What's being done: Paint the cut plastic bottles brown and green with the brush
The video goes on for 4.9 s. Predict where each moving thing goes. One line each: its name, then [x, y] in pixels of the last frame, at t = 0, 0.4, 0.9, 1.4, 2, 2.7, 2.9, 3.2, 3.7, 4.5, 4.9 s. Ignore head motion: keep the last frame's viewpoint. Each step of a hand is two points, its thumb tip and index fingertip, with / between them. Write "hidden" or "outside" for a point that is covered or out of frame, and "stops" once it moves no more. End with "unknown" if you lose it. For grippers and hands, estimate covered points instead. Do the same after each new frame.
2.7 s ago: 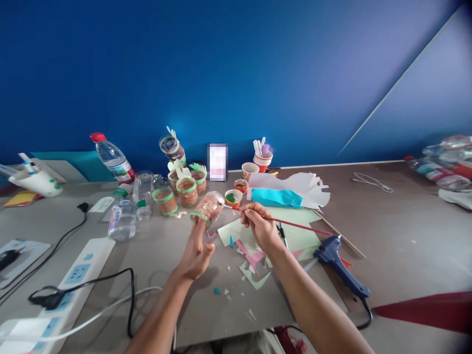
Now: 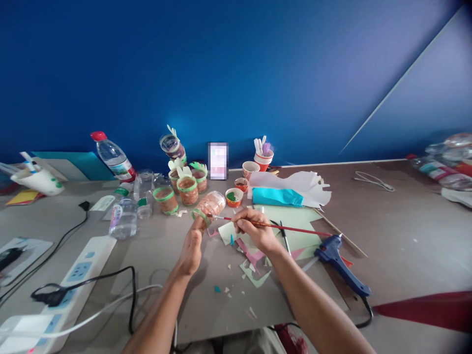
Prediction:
left hand: [195, 228]/[212, 211] [199, 231]/[214, 213] [176, 220]/[207, 210] [165, 213]/[202, 205] [168, 212]/[202, 208] [171, 211]/[204, 206] [170, 212]/[204, 207] stops

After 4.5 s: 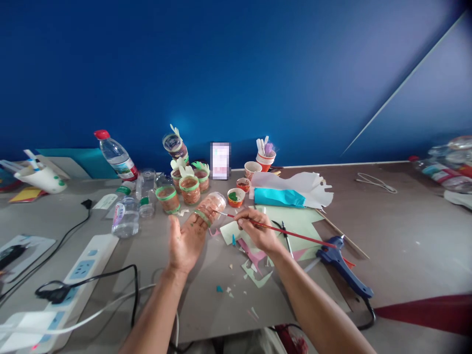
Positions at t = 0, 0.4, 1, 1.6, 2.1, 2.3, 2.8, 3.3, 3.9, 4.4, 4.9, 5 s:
long red paintbrush: [274, 228] [274, 229] [274, 229] [278, 221] [279, 217] [277, 219] [279, 212] [279, 214] [281, 213] [286, 209] [284, 215] [284, 215]
left hand: [170, 210]/[204, 202] [170, 210]/[204, 203] [176, 210]/[207, 205] [179, 213]/[209, 206] [173, 211]/[206, 205] [177, 212]/[208, 205] [210, 235]/[216, 208] [228, 244]/[229, 217] [235, 249]/[233, 224] [235, 248]/[231, 232] [185, 218]/[204, 206] [183, 217]/[204, 205]
right hand: [240, 221]/[235, 224] [240, 220]/[233, 222] [241, 220]/[234, 222] [247, 212]/[242, 214] [247, 211]/[244, 213] [247, 211]/[243, 212] [251, 207]/[249, 210] [252, 206]/[250, 208] [253, 206]/[251, 208] [259, 203]/[259, 207] [259, 203]/[255, 204] [259, 203]/[255, 204]

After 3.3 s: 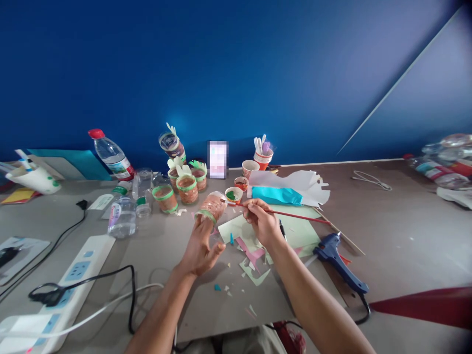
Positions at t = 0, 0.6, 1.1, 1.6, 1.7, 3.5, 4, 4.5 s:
cut plastic bottle painted brown with green rim: [213, 207] [215, 209] [213, 208] [206, 206] [206, 206] [222, 216] [221, 217] [210, 209]
long red paintbrush: [276, 212] [278, 212] [283, 208] [281, 213] [281, 213] [275, 226] [272, 225] [288, 222]
left hand: [226, 243]/[227, 216] [233, 249]/[231, 223] [233, 248]/[229, 231] [182, 218]/[201, 205] [180, 217]/[201, 205] unknown
right hand: [250, 205]/[247, 207] [250, 205]/[249, 207] [256, 202]/[257, 206] [257, 202]/[253, 203] [257, 203]/[253, 203] [242, 209]/[239, 198] [241, 215]/[242, 201] [259, 201]/[251, 197]

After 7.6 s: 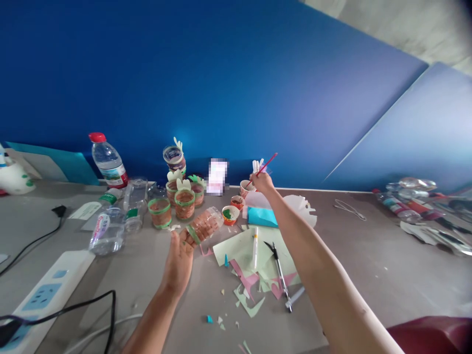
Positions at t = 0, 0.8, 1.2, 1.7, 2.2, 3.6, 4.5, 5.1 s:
long red paintbrush: hidden [257, 172] [275, 168] [283, 172] [299, 179] [272, 215] [262, 216] [264, 215]

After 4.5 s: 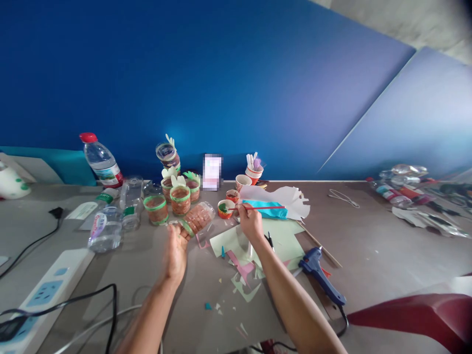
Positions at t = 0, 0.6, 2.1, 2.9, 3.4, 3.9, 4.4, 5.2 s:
long red paintbrush: [255, 208] [258, 208] [268, 207] [266, 216] [265, 217] [262, 220] [260, 222] [266, 215]
left hand: [171, 222]/[194, 217] [172, 221]/[194, 217] [172, 222]/[193, 217] [175, 226]/[194, 216] [189, 232]/[196, 218] unknown
right hand: [240, 205]/[235, 210] [241, 204]/[236, 209] [261, 197]/[255, 203] [251, 209]/[242, 210] [248, 209]/[239, 211] [244, 213]/[236, 214] [242, 215]/[234, 216] [253, 207]/[248, 207]

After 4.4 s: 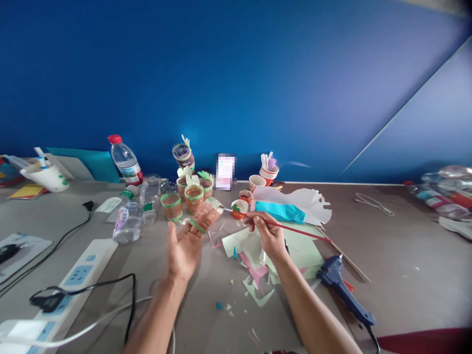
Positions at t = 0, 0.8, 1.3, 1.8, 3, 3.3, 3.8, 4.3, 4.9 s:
cut plastic bottle painted brown with green rim: [207, 214] [212, 215] [219, 216] [213, 212] [220, 217] [220, 216] [227, 221] [230, 226] [230, 231]
long red paintbrush: [274, 224] [281, 218] [284, 215] [287, 213] [286, 213] [288, 212] [283, 225] [278, 227] [276, 228]
left hand: [172, 218]/[196, 211] [205, 233]/[208, 218] [232, 258]/[229, 228] [230, 255]/[222, 233] [233, 262]/[228, 234] [235, 262]/[228, 232] [186, 225]/[223, 217] [201, 234]/[226, 221] [205, 224]/[227, 229]
right hand: [255, 216]/[247, 216] [268, 209]/[262, 208] [269, 206]/[263, 208] [271, 206]/[266, 208] [270, 205]/[266, 207] [275, 204]/[271, 205] [258, 210]/[254, 207] [250, 215]/[246, 212] [247, 220]/[244, 216]

